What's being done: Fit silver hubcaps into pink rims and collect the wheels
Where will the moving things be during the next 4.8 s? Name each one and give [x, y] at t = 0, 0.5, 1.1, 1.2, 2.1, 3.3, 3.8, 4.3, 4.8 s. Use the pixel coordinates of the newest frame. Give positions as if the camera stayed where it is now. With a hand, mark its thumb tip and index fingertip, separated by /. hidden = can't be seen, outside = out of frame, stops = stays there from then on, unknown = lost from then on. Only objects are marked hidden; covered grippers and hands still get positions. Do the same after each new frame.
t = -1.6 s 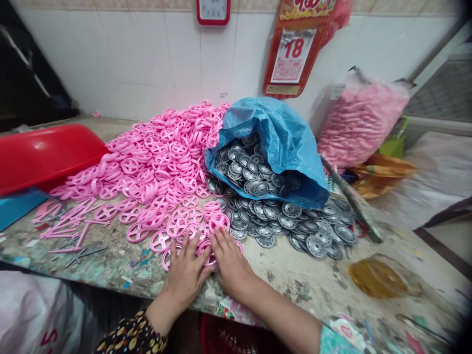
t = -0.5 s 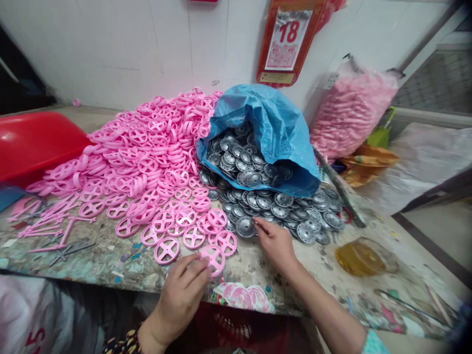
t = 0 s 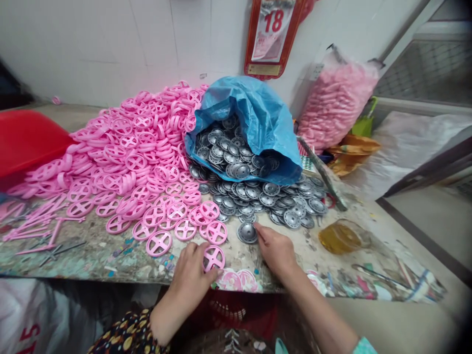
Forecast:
pink spoked rim: [214, 259] [217, 264] [219, 272] [221, 274] [231, 308] [231, 308] [231, 308] [231, 308] hidden
silver hubcap: [247, 233] [231, 251] [220, 275] [222, 277] [231, 308] [231, 308] [231, 308] [231, 308] hidden
pink spoked rim: [185, 229] [185, 229] [185, 229] [185, 229] [182, 240] [221, 285] [240, 316] stops
silver hubcap: hidden [246, 233] [246, 233] [246, 233] [245, 234] [222, 288] [239, 316] stops
pink spoked rim: [216, 232] [216, 232] [216, 232] [216, 232] [216, 232] [216, 232] [216, 232] [218, 255] [218, 252]
left hand: [215, 267]/[210, 246] [218, 260]/[218, 254] [222, 266]/[222, 262] [222, 267]/[223, 264] [182, 248]/[181, 252] [221, 274]/[216, 274] [210, 255]/[216, 248] [215, 260]/[215, 250] [221, 262]/[216, 236]
right hand: [259, 233]/[252, 224] [241, 250]/[238, 239] [224, 269]/[217, 262] [225, 266]/[221, 265] [240, 240]/[246, 225] [222, 274]/[221, 276] [245, 248]/[240, 245] [249, 225]/[245, 222] [238, 235]/[230, 231]

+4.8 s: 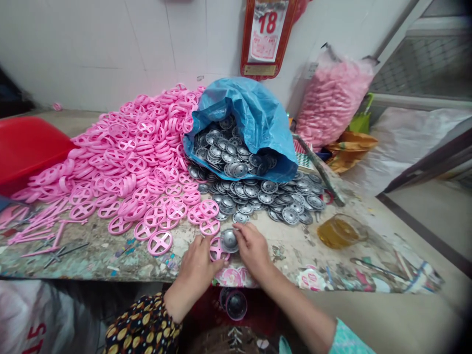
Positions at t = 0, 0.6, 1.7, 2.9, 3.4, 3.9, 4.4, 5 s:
pink spoked rim: [219, 250] [220, 254] [242, 305] [242, 305] [242, 305] [242, 305] [242, 305] hidden
silver hubcap: [229, 240] [221, 258] [243, 305] [243, 305] [243, 305] [243, 305] [243, 305] hidden
pink spoked rim: [160, 243] [160, 243] [195, 256] [223, 261] [227, 278] [220, 297] stops
silver hubcap: hidden [243, 219] [239, 223] [223, 262] [227, 281] hidden hidden hidden
pink spoked rim: hidden hidden [211, 227] [211, 227] [211, 227] [211, 227] [216, 223] [224, 260]
silver hubcap: hidden hidden hidden hidden hidden [224, 214] [232, 225] [224, 263]
left hand: [222, 259]/[216, 234] [217, 262]/[220, 256] [194, 256]/[193, 240] [216, 253]/[219, 251] [229, 289]/[227, 274] [202, 219]/[208, 212] [211, 225]/[208, 225] [225, 255]/[219, 253]
right hand: [238, 232]/[230, 229] [224, 251]/[221, 252] [238, 225]/[242, 214] [225, 257]/[221, 240] [228, 276]/[224, 272] [231, 214]/[225, 210] [238, 221]/[237, 222] [226, 254]/[223, 249]

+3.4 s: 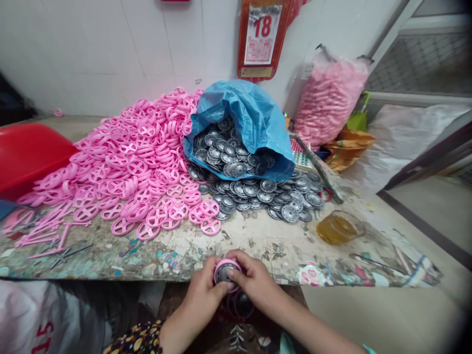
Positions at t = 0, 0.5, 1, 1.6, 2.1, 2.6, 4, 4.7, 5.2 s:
pink spoked rim: [227, 274] [221, 293] [221, 293] [221, 293] hidden hidden hidden hidden hidden
pink spoked rim: [210, 226] [210, 226] [216, 221] [224, 256] [219, 301] [219, 301] [219, 301] hidden hidden
silver hubcap: hidden [224, 212] [231, 222] [224, 259] [219, 301] [219, 301] [219, 301] hidden hidden
pink spoked rim: hidden hidden hidden [196, 213] [195, 212] [216, 252] [228, 279] [233, 306] [221, 300]
silver hubcap: hidden hidden hidden [221, 216] [221, 217] [237, 234] [228, 280] [233, 307] [220, 300]
left hand: [230, 285]/[227, 271] [202, 218]/[208, 211] [211, 223]/[208, 224] [225, 252]/[219, 251] [196, 222]/[200, 216] [207, 261]/[213, 259] [229, 273]/[227, 273] [215, 259]/[217, 248] [208, 243]/[207, 241]
right hand: [229, 272]/[225, 268] [231, 213]/[225, 209] [237, 219]/[237, 220] [226, 251]/[223, 246] [229, 227]/[221, 217] [245, 240]/[233, 231] [228, 273]/[227, 269] [230, 292]/[227, 288] [220, 213]/[216, 212]

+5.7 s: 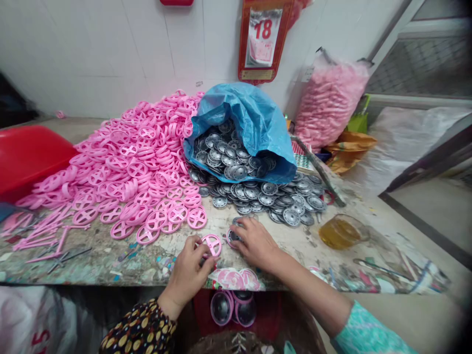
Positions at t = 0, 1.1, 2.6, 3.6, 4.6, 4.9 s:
pink spoked rim: [211, 246] [219, 256] [238, 323] [238, 323] hidden hidden
silver hubcap: [234, 236] [220, 258] [238, 325] [238, 325] hidden hidden
pink spoked rim: hidden hidden [237, 238] [237, 247] [247, 325] [247, 325]
silver hubcap: hidden [244, 226] [242, 224] [237, 250] [249, 327] [249, 327]
left hand: [214, 256]/[212, 254] [219, 255]/[218, 248] [229, 254]/[235, 245] [235, 254]/[231, 244] [205, 235]/[208, 228] [198, 228]/[199, 228]
right hand: [234, 241]/[231, 229] [227, 251]/[226, 238] [242, 224]/[240, 214] [239, 246]/[236, 243] [269, 241]/[266, 231] [283, 223]/[283, 213]

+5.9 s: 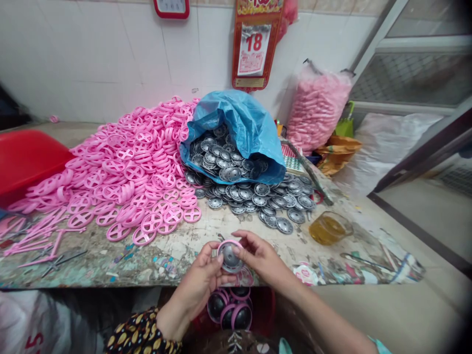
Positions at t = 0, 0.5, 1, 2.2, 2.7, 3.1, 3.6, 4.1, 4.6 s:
pink spoked rim: [230, 256] [231, 282] [212, 297] hidden hidden hidden hidden hidden hidden
silver hubcap: [231, 257] [231, 283] [212, 297] hidden hidden hidden hidden hidden hidden
pink spoked rim: hidden [193, 213] [195, 218] [227, 255] [227, 267] [231, 306] stops
silver hubcap: [285, 225] [285, 225] [284, 226] [228, 258] [228, 269] hidden hidden hidden hidden
pink spoked rim: hidden hidden hidden [194, 206] [194, 206] [194, 206] [194, 209] [227, 246] [225, 263]
silver hubcap: hidden hidden hidden hidden hidden [267, 218] [270, 219] [226, 249] [226, 267]
left hand: [228, 255]/[223, 249] [230, 281]/[227, 268] [194, 224]/[197, 223] [226, 250]/[224, 247] [229, 261]/[226, 262] [214, 250]/[214, 250] [194, 215]/[195, 217] [226, 244]/[220, 238] [229, 261]/[222, 258]
right hand: [235, 247]/[232, 237] [230, 274]/[230, 273] [278, 230]/[278, 221] [232, 250]/[233, 243] [228, 263]/[228, 263] [263, 226]/[266, 218] [274, 225]/[272, 214] [232, 240]/[231, 236] [227, 258]/[226, 255]

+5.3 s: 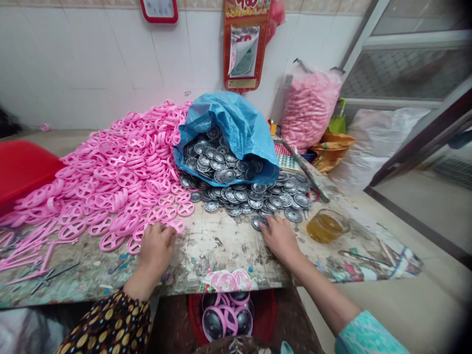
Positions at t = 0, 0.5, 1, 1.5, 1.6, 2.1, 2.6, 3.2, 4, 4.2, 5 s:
pink spoked rim: [174, 226] [210, 266] [221, 257] [223, 270] [222, 274] hidden hidden hidden hidden hidden hidden
silver hubcap: [259, 222] [258, 229] [224, 257] [223, 272] [223, 276] hidden hidden hidden hidden hidden hidden
pink spoked rim: hidden hidden [162, 230] [162, 230] [162, 230] [164, 231] [207, 246] [203, 247] [224, 267] [227, 272] [213, 321]
silver hubcap: hidden hidden hidden hidden hidden [267, 214] [264, 228] [259, 250] [225, 268] [227, 274] [212, 322]
left hand: [173, 234]/[176, 235] [207, 268]/[208, 256] [220, 251]/[220, 249] [223, 260]/[222, 259] [224, 264]/[223, 266] [165, 239]/[164, 237] [202, 246]/[199, 249] [195, 247]/[191, 247] [222, 263]/[219, 259] [228, 269]/[222, 266] [181, 240]/[179, 240]
right hand: [262, 222]/[266, 216] [256, 234]/[257, 221] [229, 248]/[232, 252] [224, 257]/[222, 260] [223, 262]/[223, 263] [266, 222]/[267, 213] [255, 229]/[251, 229] [257, 235]/[256, 232] [227, 261]/[225, 250] [228, 262]/[226, 264] [251, 232]/[248, 219]

